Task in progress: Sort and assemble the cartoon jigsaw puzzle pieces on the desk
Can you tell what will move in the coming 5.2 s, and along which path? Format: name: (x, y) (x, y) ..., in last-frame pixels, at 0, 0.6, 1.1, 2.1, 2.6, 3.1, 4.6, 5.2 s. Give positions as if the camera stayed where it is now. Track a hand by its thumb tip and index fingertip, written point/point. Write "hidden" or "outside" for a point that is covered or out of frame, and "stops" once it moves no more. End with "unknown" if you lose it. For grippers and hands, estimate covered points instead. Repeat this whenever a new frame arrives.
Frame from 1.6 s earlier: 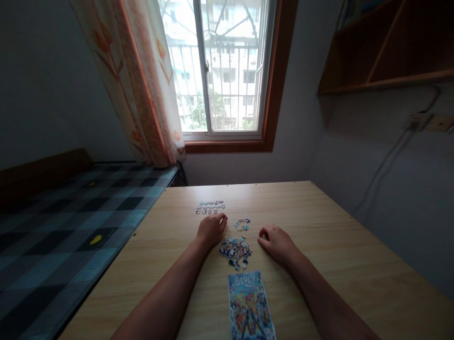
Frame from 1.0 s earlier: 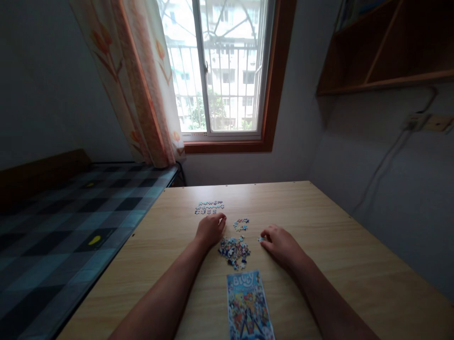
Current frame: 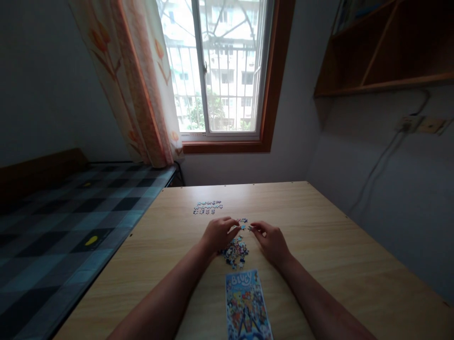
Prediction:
small jigsaw puzzle piece: (250, 228) (229, 216) (218, 217) hidden hidden (220, 212) stops
left hand: (239, 228)/(239, 228) (229, 218)/(229, 221) (217, 219)/(217, 220) (224, 224)/(227, 221) (223, 221)/(222, 224) (218, 221)/(220, 218) (214, 217)/(215, 215) (206, 216)/(208, 213)
right hand: (254, 229)/(250, 226) (258, 227)/(253, 217) (261, 226)/(253, 220) (260, 227)/(252, 226) stops

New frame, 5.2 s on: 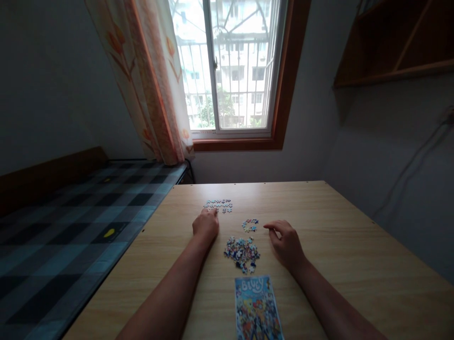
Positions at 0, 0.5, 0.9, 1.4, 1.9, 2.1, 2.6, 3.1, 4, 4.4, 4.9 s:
left hand: (216, 214)/(217, 211) (217, 214)/(219, 210) (212, 213)/(213, 212) (208, 214)/(210, 210) (205, 214)/(207, 213) (203, 213)/(205, 211) (205, 213)/(207, 212) (205, 213)/(207, 212) (206, 213)/(212, 208) (209, 215)/(215, 209) (198, 213)/(201, 205)
right hand: (272, 229)/(264, 229) (272, 230)/(264, 229) (271, 230)/(264, 229) (272, 230)/(264, 229) (271, 230)/(264, 229) (271, 230)/(264, 230) (271, 230)/(264, 230) (272, 230)/(264, 230) (272, 229)/(264, 228) (273, 229)/(266, 227) (274, 227)/(267, 220)

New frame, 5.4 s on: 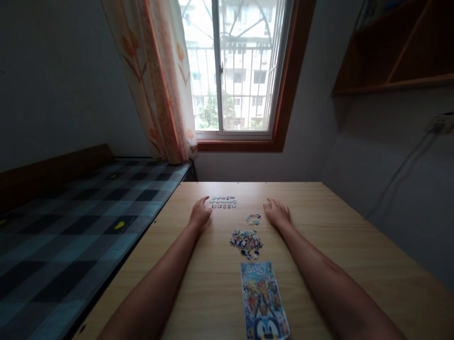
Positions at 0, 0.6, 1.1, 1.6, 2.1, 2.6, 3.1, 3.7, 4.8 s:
small jigsaw puzzle piece: hidden (224, 208) (224, 208) (224, 208) (224, 208) (224, 208) (222, 219) stops
left hand: (207, 210)/(208, 198) (213, 211)/(216, 205) (213, 212)/(217, 206) (213, 211)/(216, 207) (211, 210)/(212, 208) (215, 212)/(219, 206) (214, 212)/(218, 206) (208, 211)/(215, 206) (205, 211)/(211, 204)
right hand: (266, 205)/(269, 200) (259, 193)/(260, 188) (234, 204)/(232, 204) (231, 209)/(228, 206) (229, 210)/(227, 209) (227, 212)/(223, 207) (225, 213)/(222, 211) (226, 209)/(224, 205) (227, 204)/(225, 200)

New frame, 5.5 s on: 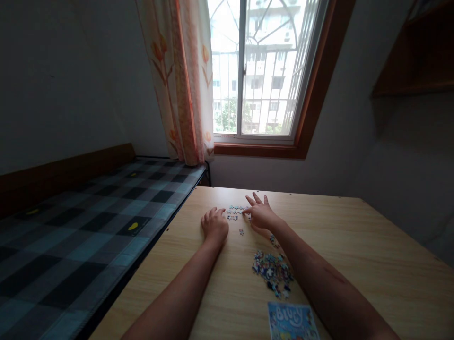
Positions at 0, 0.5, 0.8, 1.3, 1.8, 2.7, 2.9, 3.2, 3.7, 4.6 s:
small jigsaw puzzle piece: (241, 231) (241, 231) (241, 231) (241, 231) (242, 230) (253, 204) (253, 205) (241, 209) (239, 212) (244, 211)
left hand: (221, 217)/(224, 211) (223, 216)/(225, 212) (229, 217)/(227, 211) (228, 216)/(228, 210) (222, 212)/(222, 208) (229, 221)/(236, 218) (227, 221)/(235, 216) (232, 213)/(233, 209) (236, 214)/(235, 215) (227, 214)/(232, 213)
right hand: (254, 219)/(242, 214) (247, 215)/(237, 211) (240, 217)/(234, 213) (246, 213)/(239, 208) (245, 234)/(241, 231) (255, 208)/(257, 208) (255, 208)/(257, 207) (245, 213)/(245, 212) (241, 215)/(241, 214) (246, 210)/(245, 211)

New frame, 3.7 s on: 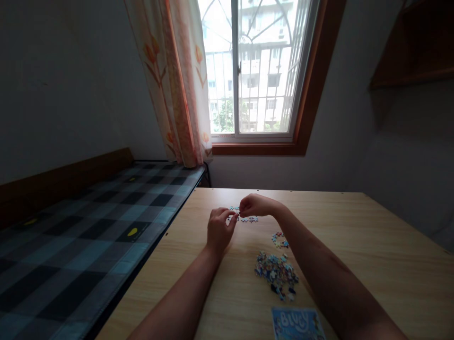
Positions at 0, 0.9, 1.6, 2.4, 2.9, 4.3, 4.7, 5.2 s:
left hand: (236, 215)/(235, 216) (227, 215)/(232, 214) stops
right hand: (241, 216)/(242, 216) (246, 211)/(246, 211) (245, 212)/(242, 214) (247, 210)/(244, 211) (248, 210)/(246, 210) (258, 214)/(256, 213) (256, 215)/(254, 212) (259, 211)/(256, 210)

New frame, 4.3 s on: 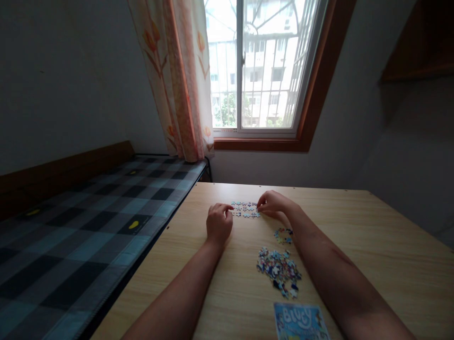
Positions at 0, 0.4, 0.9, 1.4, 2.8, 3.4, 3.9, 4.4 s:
right hand: (259, 210)/(257, 208) (258, 210)/(256, 208) (260, 206)/(258, 205) (252, 209)/(250, 210) (249, 213)/(248, 213) (249, 212)/(248, 212) (255, 215)/(253, 214) (258, 210)/(256, 211)

